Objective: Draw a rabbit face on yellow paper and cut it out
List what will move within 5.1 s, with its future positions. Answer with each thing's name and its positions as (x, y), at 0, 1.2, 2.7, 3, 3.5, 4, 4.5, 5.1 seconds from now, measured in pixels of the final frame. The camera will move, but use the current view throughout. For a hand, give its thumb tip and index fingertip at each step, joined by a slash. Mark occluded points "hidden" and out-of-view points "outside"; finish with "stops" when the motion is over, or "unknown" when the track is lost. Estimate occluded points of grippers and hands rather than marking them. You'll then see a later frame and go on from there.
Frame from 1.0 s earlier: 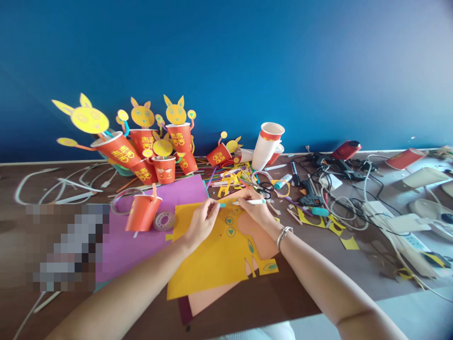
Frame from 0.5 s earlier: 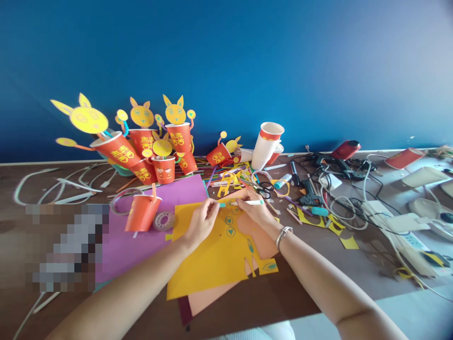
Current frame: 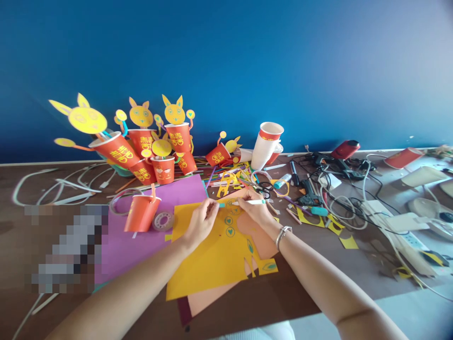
white marker pen: (249, 202) (249, 202) (267, 194) (266, 195) stops
right hand: (239, 200)/(243, 203) (239, 200)/(244, 204) (261, 187)/(265, 194) (259, 186)/(262, 196) stops

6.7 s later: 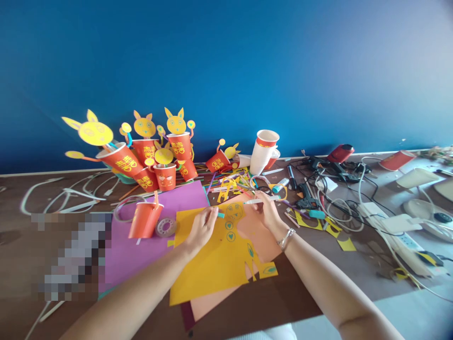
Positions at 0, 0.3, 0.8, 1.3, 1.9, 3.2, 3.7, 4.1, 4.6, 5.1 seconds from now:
white marker pen: (262, 200) (262, 200) (253, 204) (255, 202) (253, 209) (245, 208) (242, 212) (240, 214) (242, 215) (230, 196)
teal marker cap: (221, 215) (221, 215) (222, 211) (217, 207) (218, 210) (222, 211) (225, 215) (225, 217) (227, 217) (213, 191)
left hand: (217, 209)/(220, 217) (217, 209)/(219, 218) (220, 212)/(220, 212) (217, 210)/(216, 209) (219, 212)/(217, 211) (219, 210)/(219, 216) (224, 216)/(224, 219) (224, 218)/(222, 224) (225, 219)/(222, 228) (220, 223)/(223, 208)
right hand: (255, 193)/(258, 202) (254, 192)/(259, 202) (246, 197)/(251, 203) (247, 196)/(248, 201) (243, 203)/(235, 201) (242, 211)/(242, 209) (243, 204)/(241, 212) (243, 206)/(241, 213) (242, 206)/(238, 216) (238, 199)/(238, 198)

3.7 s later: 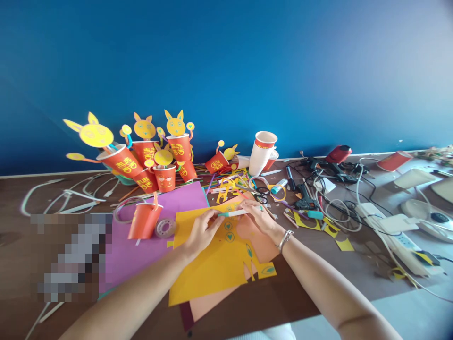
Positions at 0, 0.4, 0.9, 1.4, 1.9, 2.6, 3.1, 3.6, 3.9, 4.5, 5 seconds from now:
white marker pen: (241, 212) (239, 215) (241, 216) (229, 197) (219, 196) stops
teal marker cap: (224, 215) (223, 217) (226, 218) (212, 192) (210, 195) hidden hidden hidden hidden hidden hidden
black-handled scissors: (258, 195) (258, 195) (258, 195) (258, 195) (257, 195) (255, 194) (265, 198) (272, 207) (257, 222) (248, 225) (248, 225)
left hand: (223, 217)/(223, 219) (223, 218)/(221, 224) (224, 220)/(221, 229) (219, 223)/(222, 208) (213, 215)/(219, 207) (204, 205)/(204, 200) (205, 206)/(206, 200) (206, 207)/(207, 201) stops
right hand: (242, 204)/(239, 212) (242, 207)/(240, 214) (240, 207)/(236, 217) (237, 200)/(236, 199) (249, 188)/(243, 188) (264, 195)/(255, 190) (269, 205)/(260, 196) (276, 215)/(269, 207) (260, 230)/(252, 227) (248, 230)/(238, 225) (247, 231)/(237, 225)

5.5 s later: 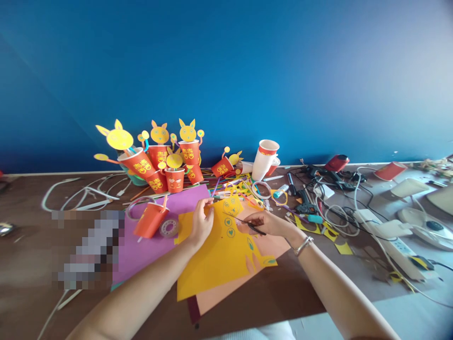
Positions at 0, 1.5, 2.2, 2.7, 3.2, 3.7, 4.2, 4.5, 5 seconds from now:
white marker pen: (229, 201) (229, 201) (229, 201) (229, 201) (229, 201) (229, 201) (229, 201) (229, 201) (241, 200)
large yellow paper sheet: (214, 251) (214, 253) (214, 253) (216, 259) (215, 260) (216, 254) (219, 256) (222, 260) (221, 262)
black-handled scissors: (250, 224) (234, 223) (234, 220) (258, 203) (257, 201) (261, 203) (266, 204) stops
small clear tape roll: (169, 229) (169, 229) (169, 229) (169, 229) (169, 229) (169, 229) (169, 229) (169, 229) (199, 227)
small yellow paper piece with rabbit face: hidden (235, 204) (235, 204) (235, 204) (235, 204) (237, 203) (250, 188) stops
left hand: (212, 207)/(213, 201) (211, 207)/(210, 201) (212, 209)/(213, 204) (227, 230)/(234, 220) (224, 235)/(226, 219) (230, 263)/(233, 251) (231, 264)/(230, 235) (217, 246)/(228, 230) (180, 230)/(197, 211)
right hand: (247, 230)/(240, 226) (231, 228)/(229, 227) (233, 225)/(231, 224) (259, 207)/(261, 203) (258, 202)/(256, 197) (244, 205)/(243, 203) (241, 208)/(236, 207) (243, 208)/(236, 205) (245, 205)/(240, 201)

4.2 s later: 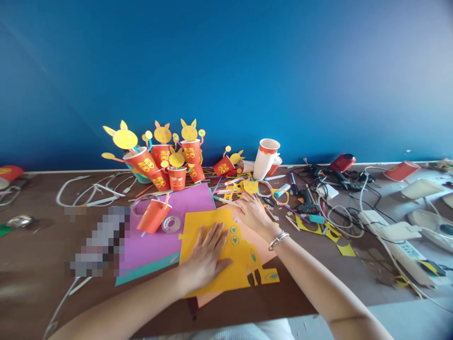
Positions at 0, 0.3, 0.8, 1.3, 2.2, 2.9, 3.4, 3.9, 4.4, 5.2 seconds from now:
white marker pen: (224, 200) (224, 200) (236, 198) (236, 196) (235, 192) (247, 177) (235, 185) (217, 188) (210, 186) (220, 181)
small clear tape roll: (171, 224) (171, 224) (199, 223) (225, 223) (229, 223) stops
left hand: (229, 261)/(229, 233) (216, 243)/(228, 227) (181, 227)/(198, 209) (219, 233)/(231, 213) (230, 231)/(230, 213) (229, 227)/(230, 221) (229, 228)/(232, 227) (220, 235)/(231, 225) stops
right hand: (241, 206)/(236, 206) (243, 207)/(236, 204) (245, 204)/(240, 200) (233, 205)/(231, 203) (233, 204)/(233, 196) (242, 188)/(242, 194) (230, 198)/(235, 202) (218, 200)/(226, 204) (215, 201)/(224, 201) (224, 194)/(229, 201)

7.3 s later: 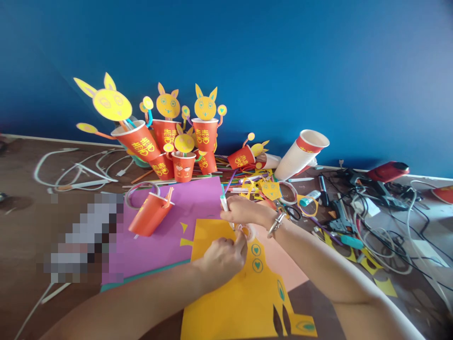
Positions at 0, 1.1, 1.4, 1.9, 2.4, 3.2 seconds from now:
white marker pen: (226, 207) (259, 207) (271, 218) (279, 243) (289, 255) (260, 241)
left hand: (233, 249)/(244, 237) (232, 247)/(243, 237) (232, 246)/(242, 241) (230, 245)/(242, 240) (233, 242)/(246, 239) (246, 235)/(256, 225)
right hand: (224, 215)/(232, 218) (249, 205)/(257, 212) (259, 212)/(265, 222) (266, 231)/(274, 243) (274, 241)/(274, 251) (251, 240)/(250, 223)

